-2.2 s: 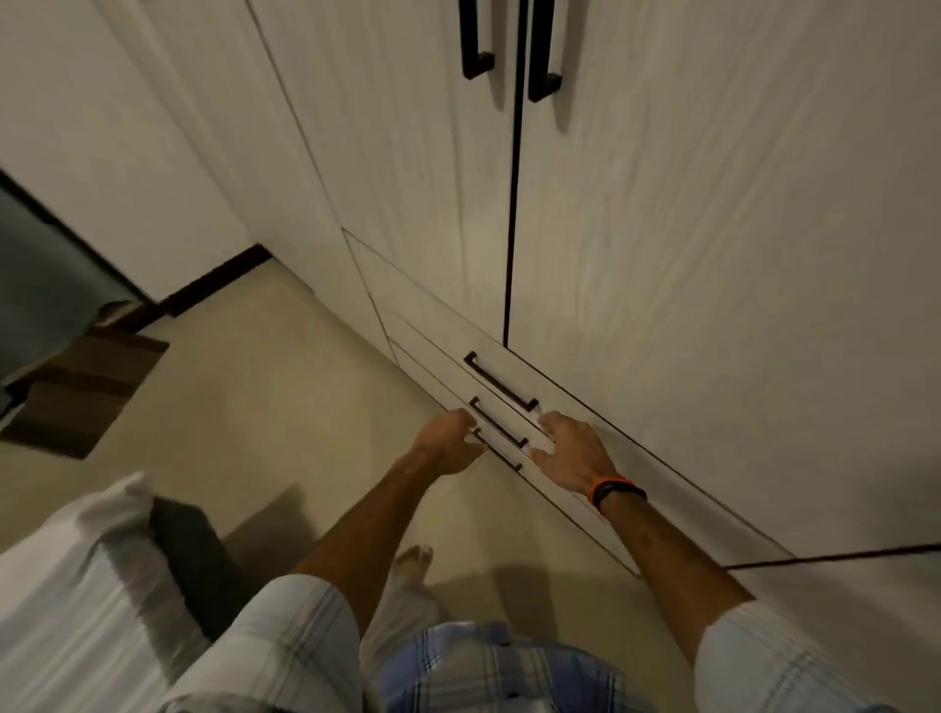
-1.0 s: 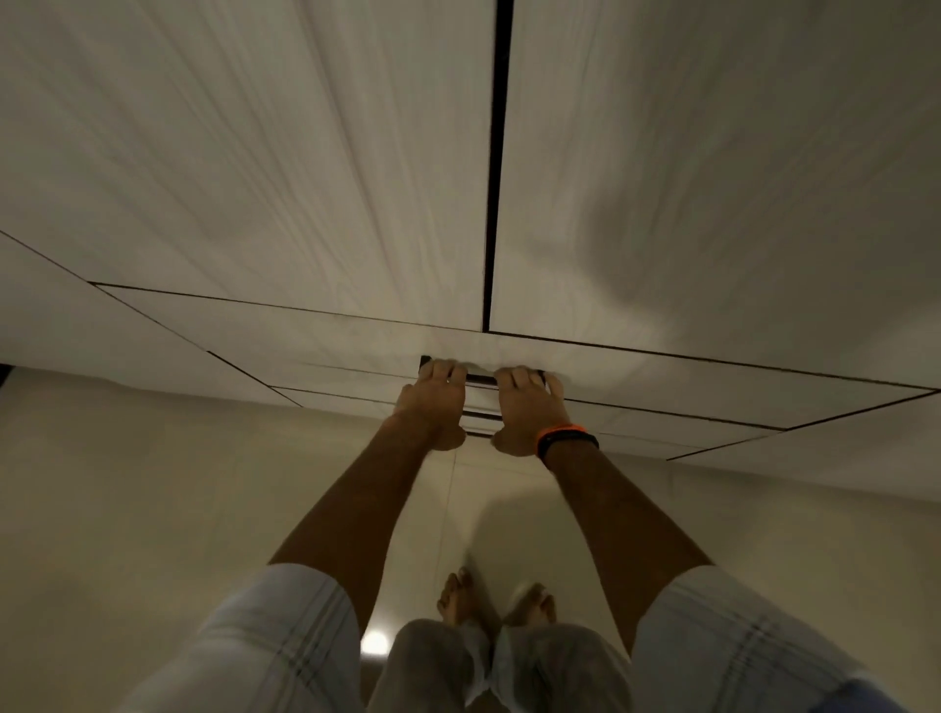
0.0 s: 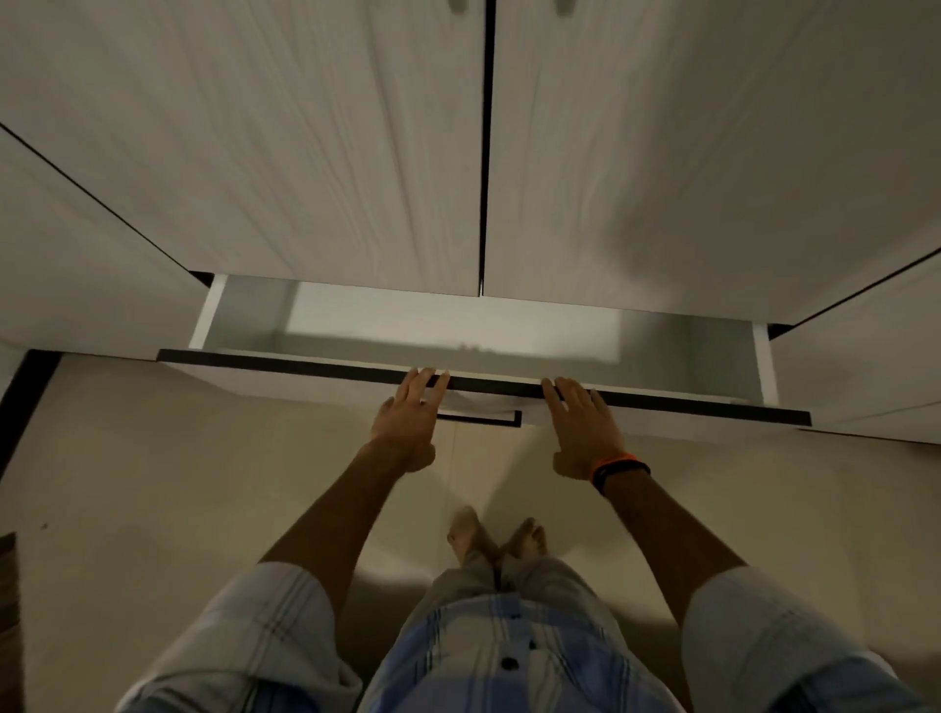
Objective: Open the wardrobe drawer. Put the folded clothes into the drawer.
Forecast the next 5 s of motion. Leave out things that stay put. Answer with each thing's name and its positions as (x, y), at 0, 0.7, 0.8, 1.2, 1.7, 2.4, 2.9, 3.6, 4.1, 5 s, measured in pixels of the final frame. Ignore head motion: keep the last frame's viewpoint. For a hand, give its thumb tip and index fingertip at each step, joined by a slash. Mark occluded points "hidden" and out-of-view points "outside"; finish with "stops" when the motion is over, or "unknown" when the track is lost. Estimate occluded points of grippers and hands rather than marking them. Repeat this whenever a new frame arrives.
white wardrobe drawer with black handle: (482, 360) (482, 405) (482, 412) (470, 440) (463, 462) (545, 474) (881, 453) stops
left hand: (429, 440)/(441, 367) (425, 525)/(432, 440) (422, 539)/(431, 453) (408, 584)/(422, 499) (418, 601)/(422, 526) (762, 675)/(757, 613) outside outside outside outside
right hand: (553, 447)/(549, 375) (545, 535)/(544, 450) (546, 548)/(543, 464) (542, 604)/(541, 511) (541, 622)/(545, 537) outside outside outside outside outside

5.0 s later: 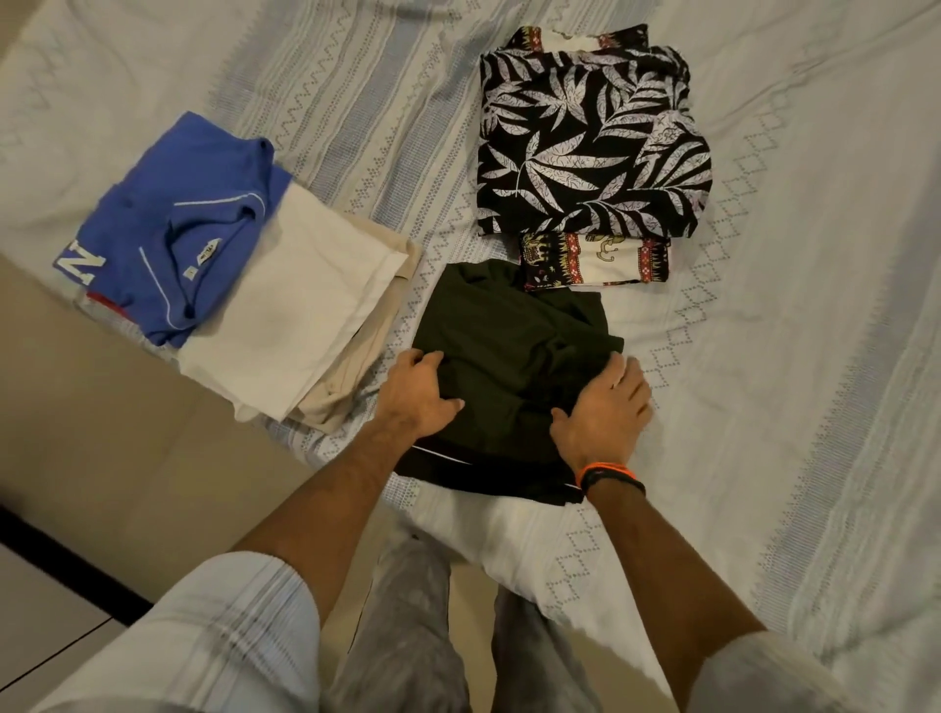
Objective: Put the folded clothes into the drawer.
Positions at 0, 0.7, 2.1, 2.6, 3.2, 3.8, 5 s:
stack of folded shirts topped by a blue polo: (179, 228) (179, 228) (180, 230) (176, 229) (156, 226) (133, 206) (201, 296)
left hand: (463, 402)/(435, 349) (351, 386)/(305, 365) (126, 250)/(128, 269) (112, 250)/(121, 264) (84, 244)/(70, 269) (43, 232)/(47, 240) (111, 349)/(55, 330)
right hand: (553, 411)/(615, 363) (424, 362)/(436, 315) (184, 186)/(220, 177) (179, 169)/(217, 155) (175, 154)/(213, 128) (137, 120)/(156, 106) (219, 188)/(228, 154)

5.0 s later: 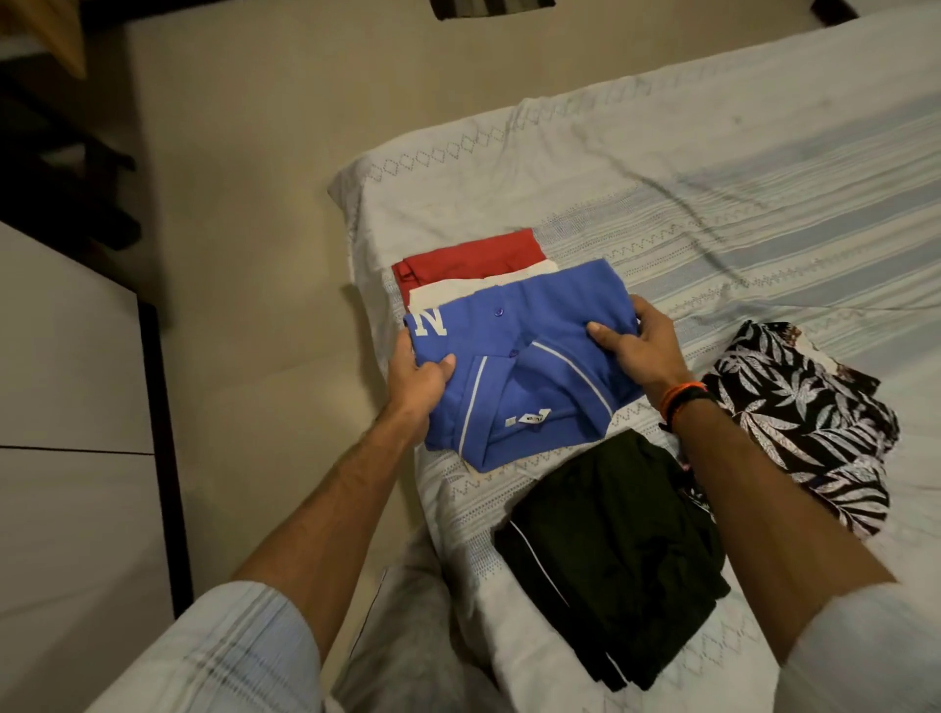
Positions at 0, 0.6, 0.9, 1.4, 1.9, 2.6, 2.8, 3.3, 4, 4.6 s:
stack of folded shirts topped by a blue polo: (520, 362) (502, 359) (500, 361) (494, 340) (493, 348) (490, 349) (485, 342) (480, 336) (482, 285) (481, 280)
left hand: (452, 353)/(432, 320) (442, 365)/(429, 335) (454, 360)/(425, 357) (439, 339)/(428, 320) (447, 340)/(408, 335) (448, 350)/(427, 331) (440, 353)/(432, 331) (431, 335)/(428, 332) (429, 283)/(421, 278) (451, 259)/(432, 272)
right hand: (589, 322)/(602, 305) (570, 351)/(580, 341) (544, 345)/(572, 338) (546, 321)/(559, 313) (530, 316)/(554, 304) (528, 324)/(525, 315) (517, 326)/(503, 307) (526, 312)/(512, 297) (519, 253)/(530, 248) (507, 245)/(531, 257)

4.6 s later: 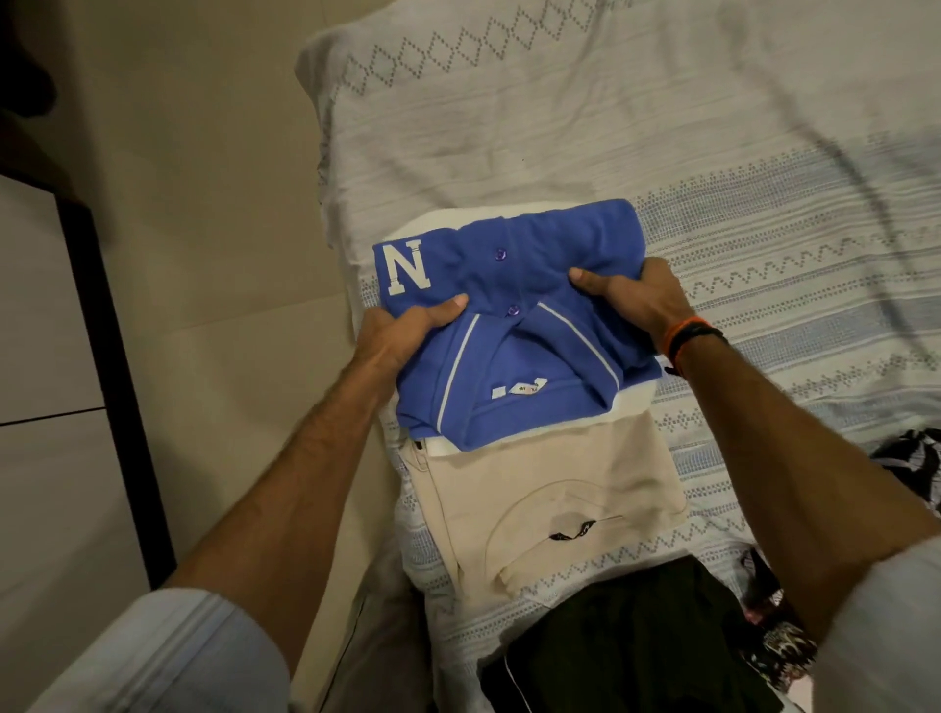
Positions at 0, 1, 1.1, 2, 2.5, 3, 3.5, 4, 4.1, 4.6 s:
stack of folded shirts topped by a blue polo: (515, 318) (538, 490) (542, 517) (529, 486) (534, 564) outside outside outside outside outside
left hand: (468, 295)/(437, 292) (438, 479)/(408, 462) (446, 508)/(409, 482) (476, 487)/(460, 466) (463, 542)/(450, 506) outside outside outside outside outside
right hand: (567, 269)/(599, 270) (619, 441)/(638, 410) (619, 472)/(635, 444) (585, 455)/(605, 436) (611, 547)/(628, 509) outside outside outside outside outside

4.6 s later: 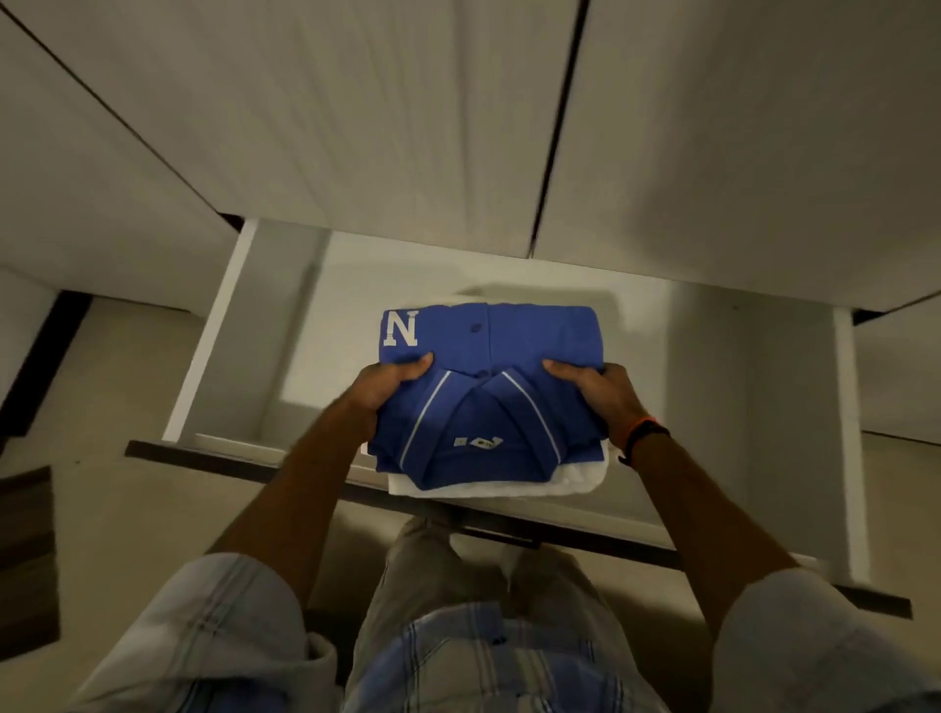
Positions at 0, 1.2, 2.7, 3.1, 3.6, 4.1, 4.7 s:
stack of folded shirts topped by a blue polo: (490, 391) (399, 343) (373, 336) (370, 320) stops
left hand: (436, 357)/(427, 363) (342, 346)/(294, 333) (327, 343)/(284, 321) (334, 335)/(311, 313) (336, 330)/(311, 306) (357, 339)/(318, 312) (684, 519)/(657, 476)
right hand: (546, 362)/(560, 366) (424, 322)/(474, 306) (412, 360)/(459, 336) (404, 352)/(436, 329) (403, 348)/(435, 328) (424, 347)/(456, 335) (738, 592)/(767, 581)

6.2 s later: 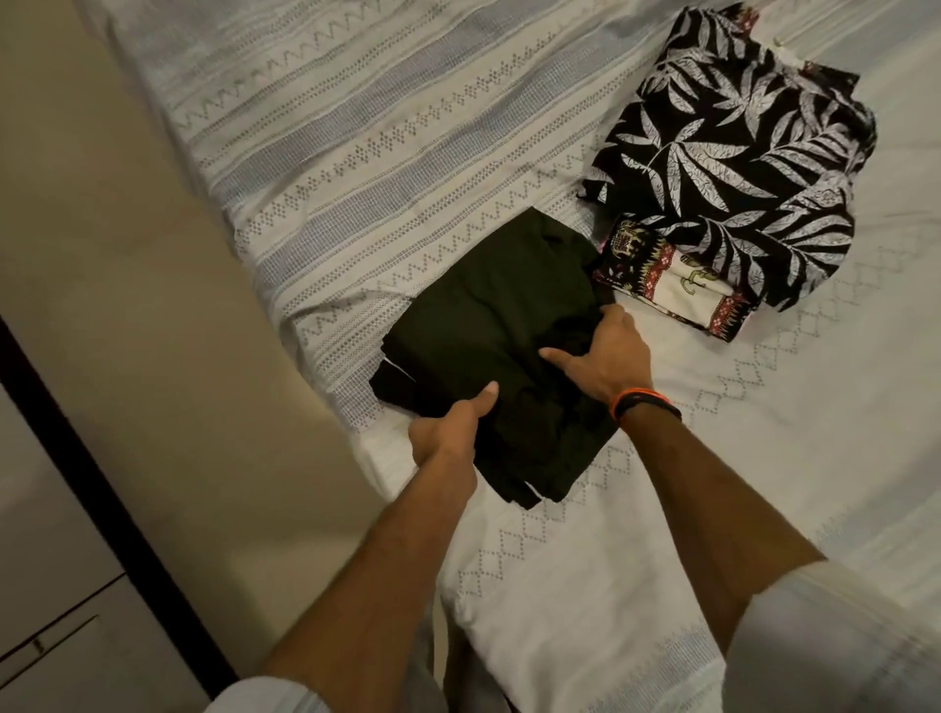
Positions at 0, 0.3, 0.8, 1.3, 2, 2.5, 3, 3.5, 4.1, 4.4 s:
folded dark green shorts: (493, 353) (501, 356) (481, 384) outside hidden outside outside outside outside outside
left hand: (491, 392)/(453, 408) (485, 375)/(449, 379) (433, 390)/(403, 374) (298, 562)/(264, 513) outside outside outside outside outside outside
right hand: (544, 351)/(605, 310) (547, 351)/(582, 328) (525, 349)/(546, 318) (451, 494)/(462, 426) outside outside outside outside outside outside

